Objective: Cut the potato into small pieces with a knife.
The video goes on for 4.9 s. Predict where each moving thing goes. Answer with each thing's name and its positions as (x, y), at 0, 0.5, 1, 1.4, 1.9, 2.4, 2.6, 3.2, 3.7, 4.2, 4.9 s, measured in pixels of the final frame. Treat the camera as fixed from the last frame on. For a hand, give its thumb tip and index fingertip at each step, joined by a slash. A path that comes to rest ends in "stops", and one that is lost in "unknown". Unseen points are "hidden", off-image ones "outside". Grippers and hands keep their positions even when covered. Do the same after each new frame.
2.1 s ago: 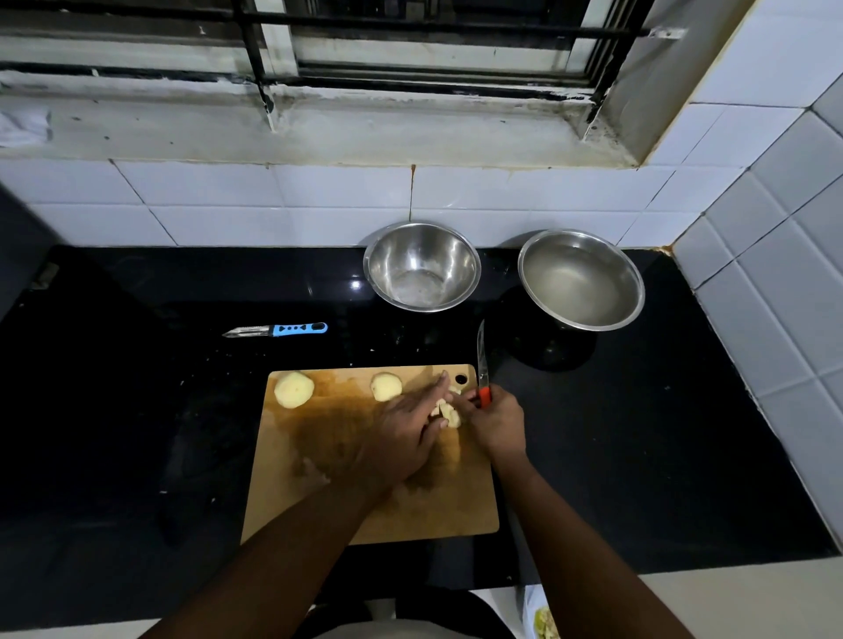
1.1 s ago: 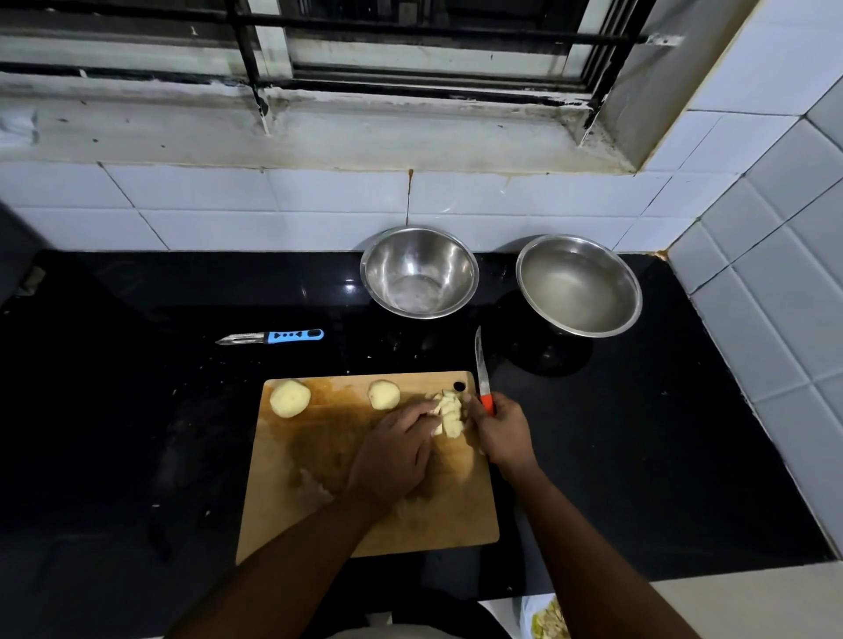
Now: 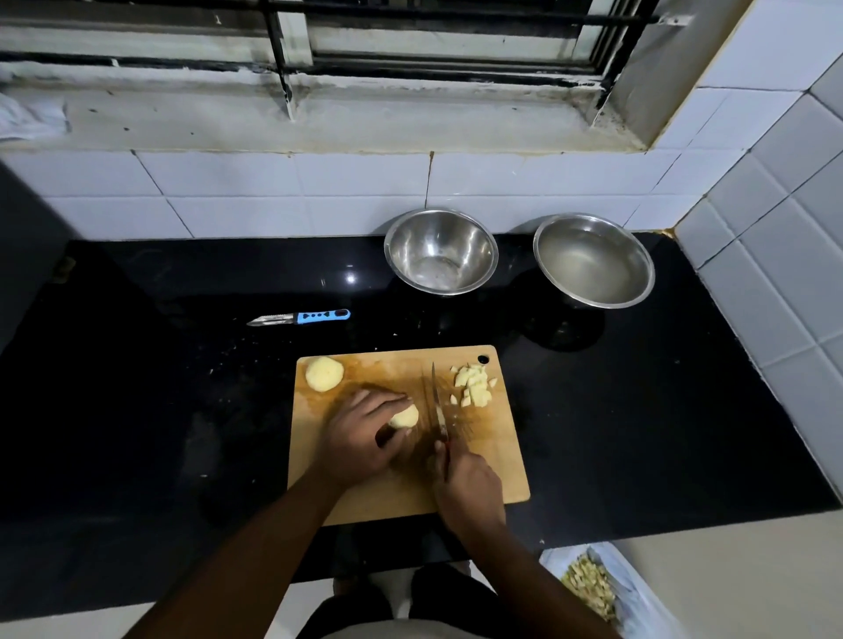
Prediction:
red-handled knife: (439, 412) (419, 418) (416, 418) (418, 420) (416, 426) (421, 456) (424, 465) (424, 430) (410, 420) (408, 418) (416, 450)
right hand: (439, 442)/(442, 438) (424, 447)/(426, 452) (420, 448)/(424, 453) (415, 455)/(420, 458) (416, 460)/(421, 465) (431, 491)/(430, 480) (438, 509)/(437, 501) (420, 455)/(423, 477) (396, 447)/(415, 465) (392, 453)/(412, 464) (425, 500)/(430, 508)

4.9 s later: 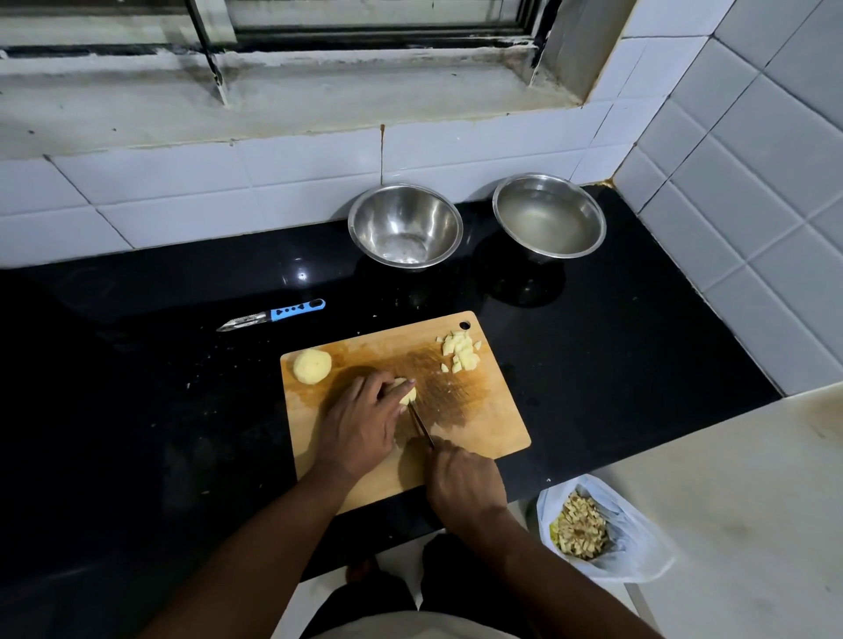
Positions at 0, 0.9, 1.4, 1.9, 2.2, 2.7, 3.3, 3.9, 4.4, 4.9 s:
red-handled knife: (419, 422) (406, 390) (405, 393) (409, 411) (417, 429) (417, 405) (402, 397) (412, 427) (408, 405) (398, 394)
left hand: (395, 409)/(404, 378) (395, 407)/(392, 383) (394, 407)/(392, 384) (393, 408)/(400, 378) (393, 408)/(399, 382) (393, 409)/(390, 387) (393, 407)/(392, 387) (386, 407)/(393, 385) (383, 402)/(388, 394) (381, 402)/(388, 395)
right hand: (437, 465)/(442, 472) (405, 423)/(416, 429) (399, 422)/(417, 444) (414, 430)/(425, 445) (431, 480)/(440, 493) (419, 434)/(427, 453) (406, 423)/(417, 447) (421, 450)/(429, 464) (417, 437)/(423, 452) (410, 421)/(417, 435)

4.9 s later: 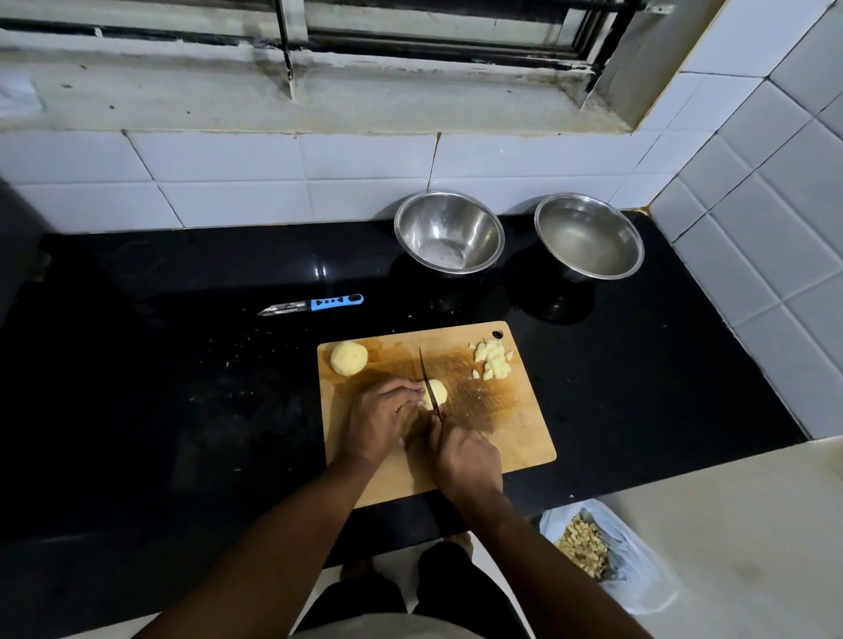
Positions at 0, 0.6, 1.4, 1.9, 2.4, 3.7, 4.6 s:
red-handled knife: (431, 394) (427, 404) (437, 402) (427, 394) (427, 395) (424, 400) (468, 431)
right hand: (442, 421)/(445, 437) (431, 458)/(450, 462) (442, 426)/(448, 443) (431, 419)/(438, 441) (430, 427)/(439, 452) (432, 430)/(443, 443) (472, 465)/(476, 485)

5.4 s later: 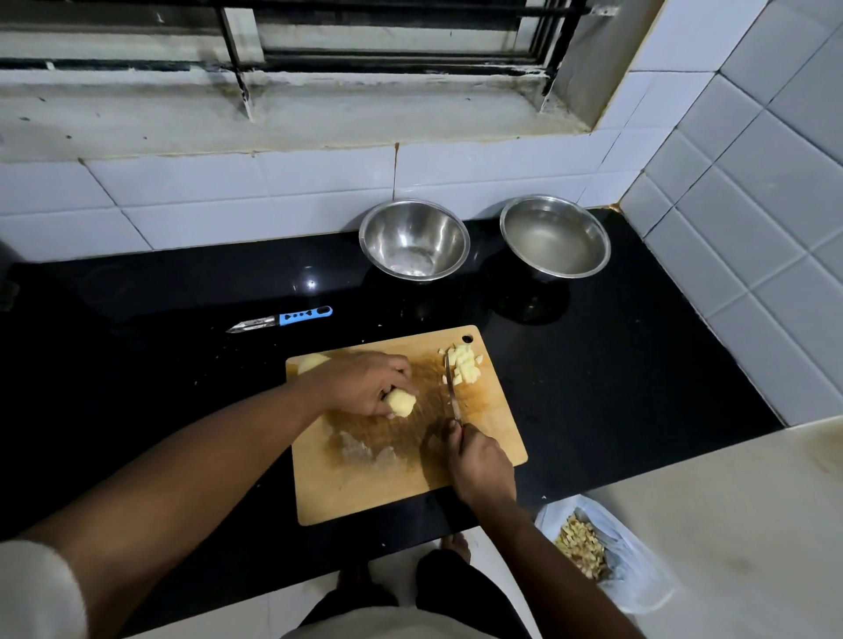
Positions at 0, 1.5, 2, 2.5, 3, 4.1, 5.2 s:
red-handled knife: (453, 398) (413, 405) (403, 401) (402, 407) (409, 439) (397, 402) (408, 419)
left hand: (392, 418)/(416, 392) (395, 415)/(400, 386) (392, 415)/(396, 391) (390, 415)/(397, 391) (390, 414)/(394, 392) (388, 413)/(390, 395) (388, 413)/(389, 396)
right hand: (453, 421)/(452, 441) (409, 429)/(412, 446) (397, 434)/(410, 430) (406, 437)/(417, 426) (412, 467)/(421, 472) (399, 432)/(408, 432) (404, 446)/(407, 464)

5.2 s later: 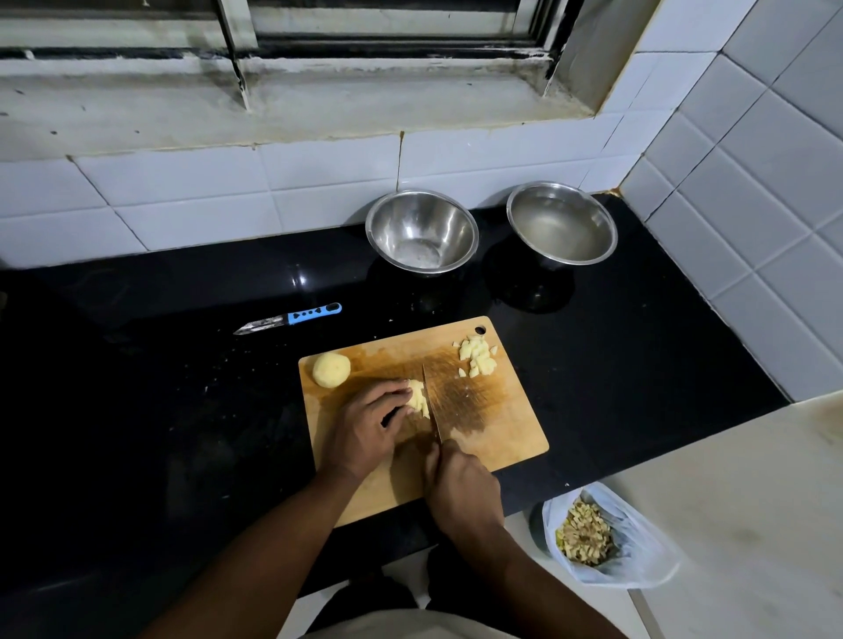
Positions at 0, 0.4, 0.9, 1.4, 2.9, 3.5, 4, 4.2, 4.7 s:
red-handled knife: (432, 415) (413, 398) (411, 400) (416, 429) (406, 398) (406, 399) (404, 404) (405, 405) (406, 411)
left hand: (408, 409)/(408, 392) (403, 409)/(404, 391) (400, 410)/(404, 394) (401, 407)/(403, 395) (396, 407)/(400, 399) (395, 409)/(397, 401) stops
right hand: (431, 443)/(434, 460) (411, 425)/(413, 440) (413, 441)/(417, 436) (426, 479)/(434, 472) (404, 425)/(410, 444) (405, 423)/(410, 442) (406, 440)/(413, 436) (406, 440)/(414, 435) (406, 479)/(416, 476)

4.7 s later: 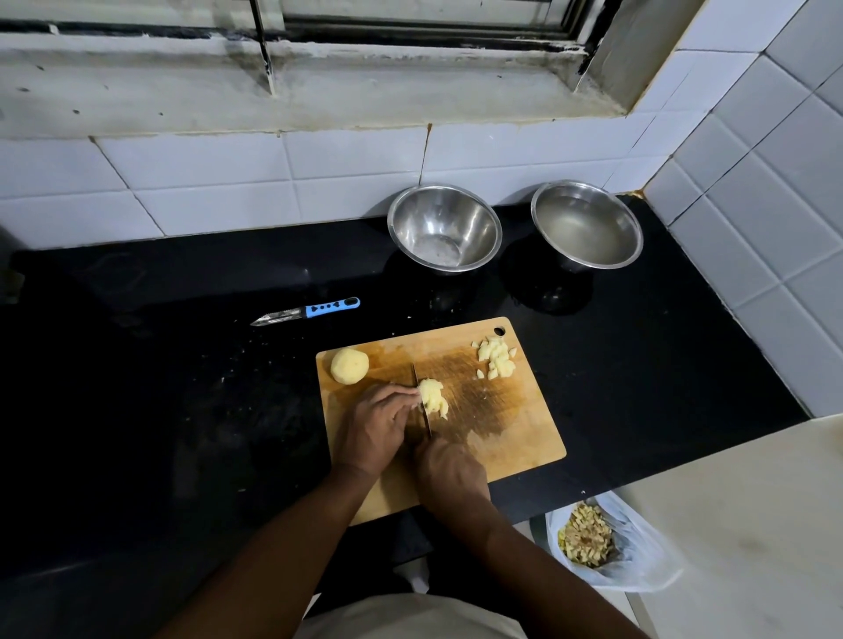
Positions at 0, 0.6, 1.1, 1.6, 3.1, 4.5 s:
red-handled knife: (423, 411) (426, 423) (430, 423) (436, 438) (455, 404) (568, 346)
smaller peeled potato: (431, 397) (432, 397) (433, 398) (434, 399) (434, 399) (486, 361)
left hand: (406, 409)/(416, 401) (418, 425)/(417, 397) (420, 425)/(417, 399) (420, 421)/(418, 402) (407, 412)/(416, 396) (468, 336)/(465, 307)
right hand: (422, 479)/(432, 477) (429, 491)/(433, 498) (433, 452)/(438, 451) (452, 506)/(463, 499) (457, 436)/(465, 458) (565, 364)/(561, 390)

